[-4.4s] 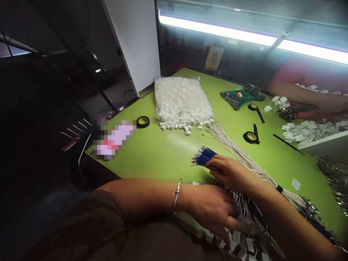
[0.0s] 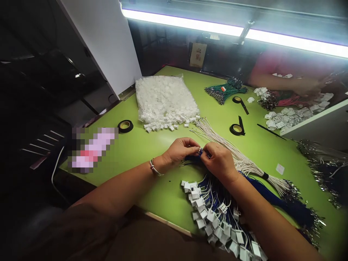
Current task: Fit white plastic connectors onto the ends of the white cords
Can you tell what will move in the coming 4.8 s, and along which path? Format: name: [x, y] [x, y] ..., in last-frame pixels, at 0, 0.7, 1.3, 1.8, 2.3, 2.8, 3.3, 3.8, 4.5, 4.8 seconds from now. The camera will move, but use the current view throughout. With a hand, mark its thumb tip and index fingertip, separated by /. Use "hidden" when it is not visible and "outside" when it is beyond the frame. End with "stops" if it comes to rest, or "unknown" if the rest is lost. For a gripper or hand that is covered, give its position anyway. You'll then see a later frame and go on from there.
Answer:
white plastic connector: hidden hidden hidden hidden hidden [192, 143] [196, 145] [198, 149] stops
left hand: [202, 149]/[199, 148] [204, 152]/[201, 151] [231, 232]/[231, 245] [214, 196]/[219, 200] [172, 132]/[175, 133] [196, 140]/[192, 145] [196, 145]/[195, 144] [200, 146]/[196, 148] stops
right hand: [205, 151]/[205, 155] [206, 151]/[204, 155] [210, 138]/[208, 139] unknown

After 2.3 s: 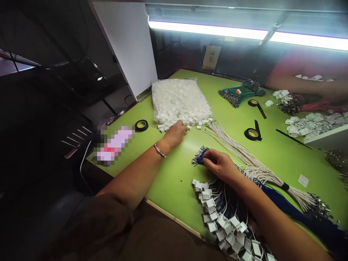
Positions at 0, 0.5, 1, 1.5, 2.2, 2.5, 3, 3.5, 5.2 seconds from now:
white plastic connector: hidden [206, 145] [209, 147] [212, 152] [212, 151] [210, 151] [210, 148] [210, 149] hidden
left hand: [185, 133]/[188, 134] [210, 142]/[205, 147] [210, 147]/[209, 146] [214, 149]/[209, 150] [216, 149]/[209, 151] [214, 147]/[208, 149] [214, 145]/[209, 149] [215, 146]/[210, 149] [205, 141]/[206, 144]
right hand: [205, 160]/[204, 161] [216, 152]/[214, 156] [217, 153]/[215, 156] [214, 155]/[215, 160] [219, 147]/[216, 149] [223, 142]/[223, 143] [214, 145]/[211, 146] [219, 151]/[217, 160] [201, 161]/[202, 164]

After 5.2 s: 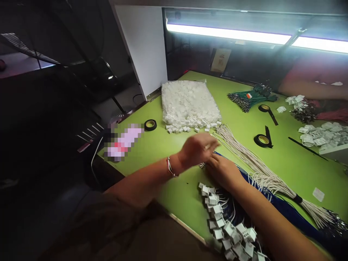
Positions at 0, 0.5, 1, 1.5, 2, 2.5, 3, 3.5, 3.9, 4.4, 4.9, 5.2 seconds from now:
white plastic connector: hidden hidden hidden [220, 151] [218, 153] [219, 155] [217, 153] [216, 153] [217, 154] [218, 155] [220, 157] [220, 159]
left hand: [215, 145]/[215, 147] [188, 130]/[193, 129] [204, 135]/[210, 128] [221, 150]/[222, 145] [222, 150]/[219, 152] [224, 151]/[218, 155] [223, 149]/[217, 154] [219, 148]/[216, 153] [223, 150]/[219, 155] [224, 150]/[217, 155] [226, 152]/[218, 158] [225, 155]/[219, 159]
right hand: [208, 164]/[209, 168] [212, 163]/[211, 164] [222, 155]/[219, 159] [227, 155]/[224, 158] [224, 158]/[221, 163] [224, 158]/[221, 162] [224, 147]/[223, 151] [219, 136]/[217, 138] [229, 158]/[227, 159] [227, 159]/[225, 164] [227, 162]/[224, 163] [226, 163]/[224, 167]

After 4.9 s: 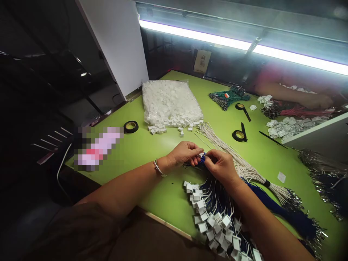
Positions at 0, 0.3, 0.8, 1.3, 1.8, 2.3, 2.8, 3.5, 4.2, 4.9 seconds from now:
left hand: [207, 149]/[200, 155] [206, 152]/[202, 157] [207, 156]/[203, 161] [234, 234]/[226, 224] [202, 156]/[204, 155] unknown
right hand: [208, 158]/[206, 160] [208, 160]/[207, 163] [206, 161]/[205, 165] [204, 155]/[200, 156] [198, 152]/[198, 154] [193, 169]/[194, 173] [198, 162]/[198, 164] [207, 157]/[204, 158] stops

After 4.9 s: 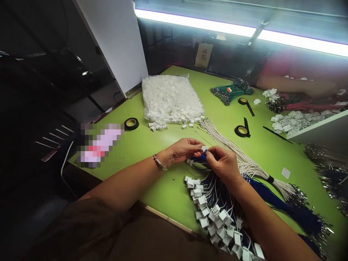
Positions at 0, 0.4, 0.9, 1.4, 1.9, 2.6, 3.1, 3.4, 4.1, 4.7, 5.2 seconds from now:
white plastic connector: [204, 149] [201, 145] [205, 151] [205, 152] [208, 171] [204, 149] [205, 151] [207, 150] [207, 153] hidden hidden
left hand: [206, 147]/[205, 148] [204, 143]/[202, 144] [207, 148]/[204, 149] [208, 150]/[204, 152] [211, 174]/[209, 172] [207, 147]/[204, 148] [208, 147]/[205, 149] [210, 148]/[207, 149] [211, 151]/[207, 152] [201, 180]/[206, 184] [215, 208]/[222, 213]
right hand: [208, 153]/[206, 156] [210, 151]/[208, 153] [208, 153]/[205, 157] [208, 156]/[206, 161] [200, 134]/[199, 134] [213, 149]/[212, 153] [210, 152]/[209, 159] [210, 152]/[212, 161] [208, 153]/[208, 159] [199, 169]/[198, 169] [196, 156]/[196, 156]

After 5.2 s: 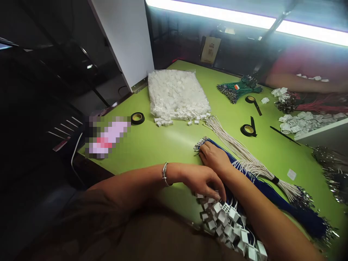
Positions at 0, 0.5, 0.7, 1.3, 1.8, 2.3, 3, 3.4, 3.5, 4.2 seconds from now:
white plastic connector: hidden hidden hidden hidden [205, 142] [209, 145] [209, 148] [208, 147] [208, 147] [212, 146]
left hand: [220, 204]/[227, 209] [191, 125]/[192, 121] [191, 128]/[193, 130] [186, 128]/[183, 128] [209, 139]/[205, 140] [211, 146]/[209, 143] [210, 149]/[209, 146] [211, 149]/[209, 145] [211, 149]/[209, 146] [211, 147]/[209, 143]
right hand: [201, 153]/[201, 153] [204, 150]/[203, 151] [204, 150]/[201, 150] [206, 151]/[204, 153] [212, 148]/[211, 152] [212, 150]/[211, 153] [212, 151]/[208, 153] [215, 132]/[212, 132] [209, 128]/[207, 127] [217, 148]/[216, 150]

